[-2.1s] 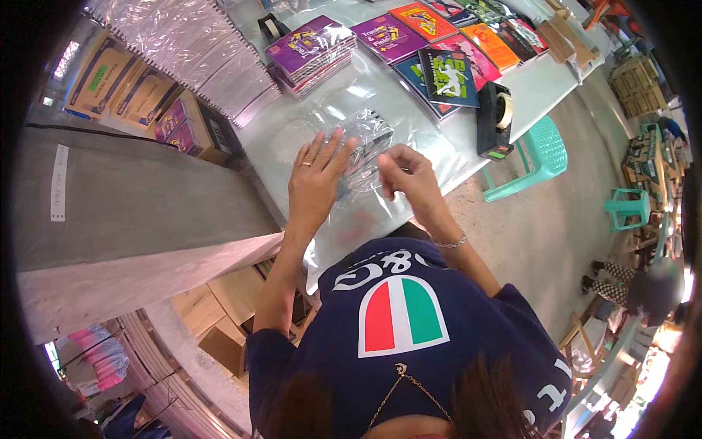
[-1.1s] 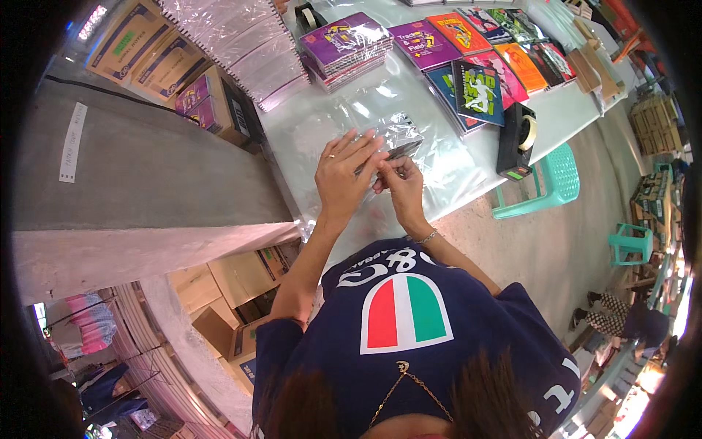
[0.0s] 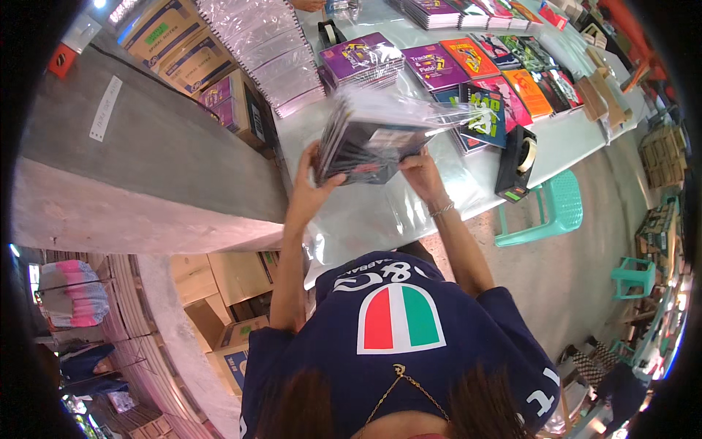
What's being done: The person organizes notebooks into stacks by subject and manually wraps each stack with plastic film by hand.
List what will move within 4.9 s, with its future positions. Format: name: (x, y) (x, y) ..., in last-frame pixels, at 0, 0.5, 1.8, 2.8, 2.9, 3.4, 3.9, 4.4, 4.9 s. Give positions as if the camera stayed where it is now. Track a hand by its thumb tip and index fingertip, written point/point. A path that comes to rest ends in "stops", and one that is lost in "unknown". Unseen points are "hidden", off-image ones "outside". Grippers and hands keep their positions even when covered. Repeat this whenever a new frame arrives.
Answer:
plastic-wrapped stack of spiral notebooks: (373, 137) (376, 157) stops
left hand: (349, 180)/(321, 143) (367, 176)/(336, 136) (363, 170)/(331, 147) (375, 158)/(360, 135) (368, 160)/(336, 131) (364, 162)/(360, 149) (365, 147)/(358, 137) (357, 128)/(342, 115) (365, 125)/(348, 98)
right hand: (400, 167)/(401, 131) (413, 159)/(411, 111) (407, 169)/(411, 133) (396, 162)/(394, 147) (398, 161)/(395, 147) (399, 155)/(395, 145) (392, 138)/(392, 96) (375, 136)/(374, 106) (374, 135)/(370, 121)

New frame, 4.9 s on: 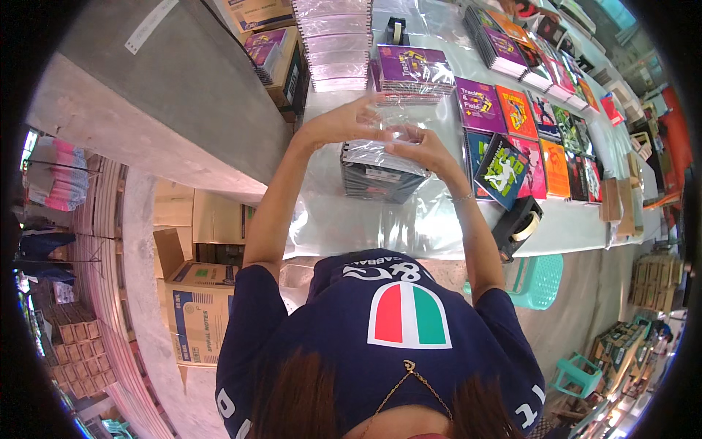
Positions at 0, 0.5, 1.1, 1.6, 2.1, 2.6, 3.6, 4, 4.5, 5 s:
plastic-wrapped stack of spiral notebooks: (384, 168) (382, 171) (381, 170) (383, 168) (380, 172) (384, 169) (395, 177) stops
left hand: (383, 136)/(378, 103) (375, 144)/(378, 140) (371, 148)/(378, 140) (366, 152)/(382, 143) (364, 173)/(387, 154) (371, 180)/(403, 148) (378, 175)/(410, 169) stops
right hand: (388, 149)/(390, 133) (391, 143)/(389, 143) (401, 150)/(394, 144) (402, 172)/(396, 145) (405, 185)/(396, 155) (401, 188)/(393, 167) (515, 251)/(511, 253) (504, 268)/(497, 268) (435, 231)/(430, 233) (383, 188)/(381, 201)

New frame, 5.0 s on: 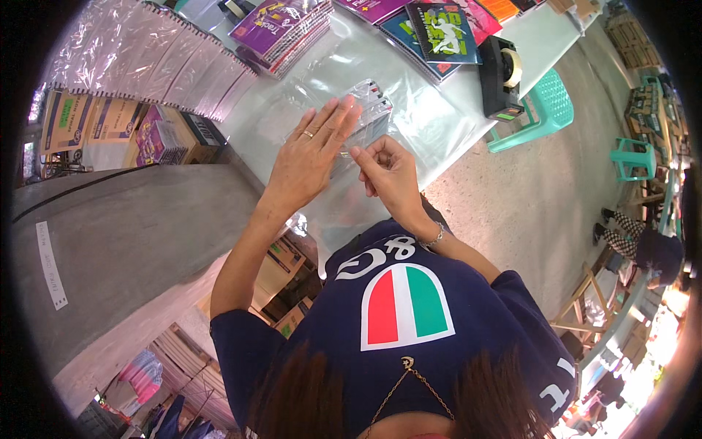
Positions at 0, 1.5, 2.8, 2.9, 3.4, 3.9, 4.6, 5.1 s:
plastic-wrapped stack of spiral notebooks: (353, 124) (339, 137) outside (272, 4) stops
purple track and field notebook: (373, 5) (373, 5) (373, 5) (373, 5) (373, 5) outside (527, 51) (527, 51)
left hand: (336, 147)/(365, 114) (276, 165)/(297, 156) (229, 80)/(212, 72) (236, 109)/(224, 103) (361, 31)/(345, 34) outside (458, 39)/(451, 32) outside
right hand: (355, 150)/(365, 162) (399, 87)/(381, 105) outside (283, 4)/(288, 8) outside (560, 76)/(556, 68) (527, 10)/(522, 6) outside

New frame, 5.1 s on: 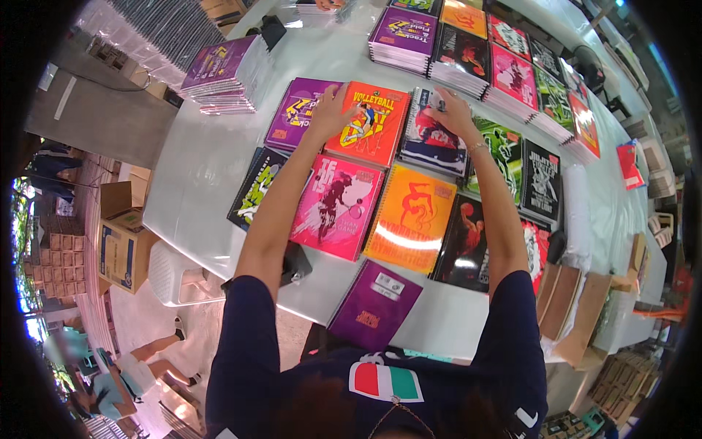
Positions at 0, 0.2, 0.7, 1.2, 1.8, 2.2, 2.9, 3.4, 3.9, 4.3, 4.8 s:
orange-red volleyball notebook: (369, 123) (368, 124) (361, 108) (356, 293) (366, 314) (366, 314) (366, 314) (366, 314) hidden hidden hidden
navy and white karate notebook: (435, 130) (437, 131) (476, 113) (428, 304) (428, 304) (428, 304) (428, 304) (428, 304) hidden hidden hidden
green soccer notebook: (499, 157) (499, 157) (499, 157) (499, 157) (486, 157) (476, 145) (345, 263) (348, 281) (376, 306) stops
black jiu-jitsu notebook: (541, 181) (541, 181) (541, 181) (541, 181) (541, 180) (586, 224) (420, 338) stops
red and white baseball notebook: (534, 250) (534, 250) (534, 250) (534, 250) (534, 250) (534, 250) (534, 250) (534, 250) (534, 250) (530, 259) (455, 355)
black basketball notebook: (466, 241) (466, 241) (466, 241) (466, 241) (466, 241) (466, 241) (466, 241) (466, 241) (466, 241) (473, 238) (457, 254)
left hand: (359, 111)/(339, 87) (363, 103)/(344, 81) (337, 56)/(332, 48) (327, 244)/(312, 214) (476, 134)/(468, 99) (468, 62)/(448, 44) (468, 227)/(460, 186) (341, 255)/(335, 234) (423, 269)/(431, 228) (459, 215)/(460, 180) (416, 182)/(409, 126)
right hand: (426, 111)/(434, 89) (414, 110)/(420, 85) (497, 102)/(503, 80) (449, 322)/(462, 319) (548, 202)/(560, 207) (607, 245)/(614, 243) (525, 282)/(543, 279) (470, 312)/(489, 301) (471, 305)/(497, 295) (530, 285)/(546, 290) (510, 339)/(518, 324)

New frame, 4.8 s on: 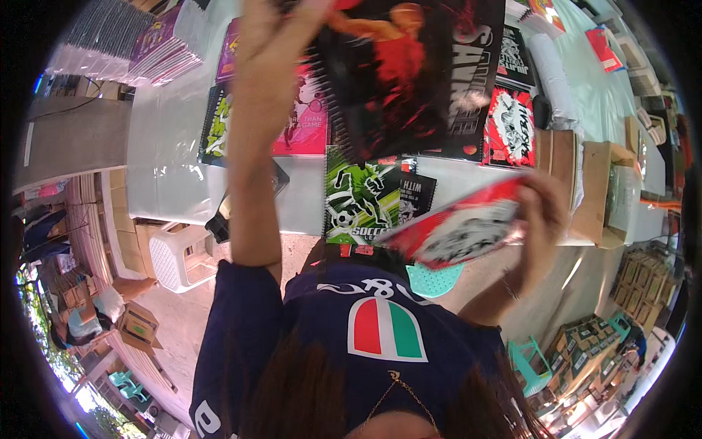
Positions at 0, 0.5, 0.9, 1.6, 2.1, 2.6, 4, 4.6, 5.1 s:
red and white baseball notebook: (461, 225) (366, 256) (366, 256) (366, 256) (366, 256) (366, 256) (325, 268) hidden hidden
black basketball notebook: (400, 71) (350, 196) (350, 196) (350, 196) (350, 196) (350, 196) hidden hidden hidden
orange gymnastics notebook: (373, 99) (373, 99) (379, 89) (376, 218) (381, 249) (381, 249) hidden hidden hidden
pink tennis notebook: (303, 115) (303, 115) (298, 111) (299, 102) (398, 170) (413, 176) (397, 181) (167, 158) hidden
dark blue badminton notebook: (218, 126) (218, 126) (218, 126) (218, 126) (231, 124) (222, 113) (381, 248) (170, 185) (171, 182)
left hand: (315, 2)/outside (311, 108)/(272, 85) (292, 85)/(261, 63) (287, 68)/(269, 60) (252, 97)/(233, 84) (200, 113)/(192, 105) (345, 251)/(328, 183) (133, 205)/(127, 172) (140, 196)/(135, 161)
right hand: (514, 186)/(517, 167) (396, 79)/(412, 57) (416, 57)/(425, 39) (403, 217)/(370, 213) (457, 227)/(454, 207) (436, 194)/(446, 169) (407, 265)/(418, 237) (164, 202)/(174, 174) (172, 191)/(176, 171)

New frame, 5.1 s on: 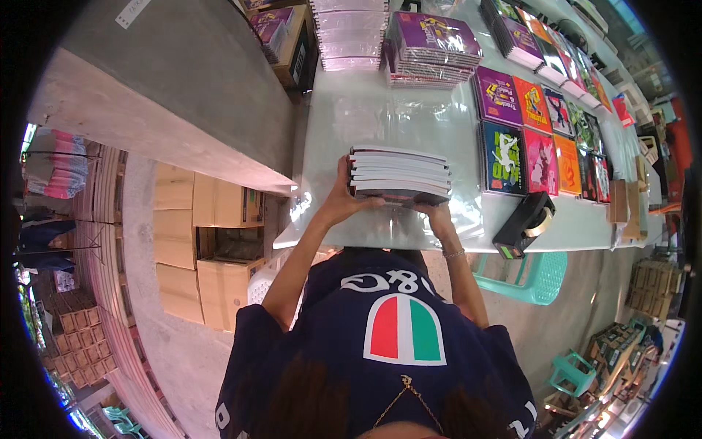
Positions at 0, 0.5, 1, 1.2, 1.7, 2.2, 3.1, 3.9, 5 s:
dark blue badminton notebook: (399, 199) hidden hidden hidden (399, 174) (398, 155) stops
left hand: (384, 204)/(360, 155) (377, 200)/(355, 154) (369, 203)/(357, 163) (368, 203)/(358, 164) (371, 186)/(355, 153) (377, 155)/(375, 152) (373, 163)/(368, 156) (306, 198)/(288, 187) (294, 187)/(291, 187)
right hand: (411, 209)/(415, 187) (421, 202)/(419, 193) (419, 207)/(415, 196) (419, 208)/(416, 196) (420, 192)/(426, 166) (423, 164)/(416, 161) (417, 169)/(412, 164) (451, 212)/(468, 196) (458, 208)/(480, 193)

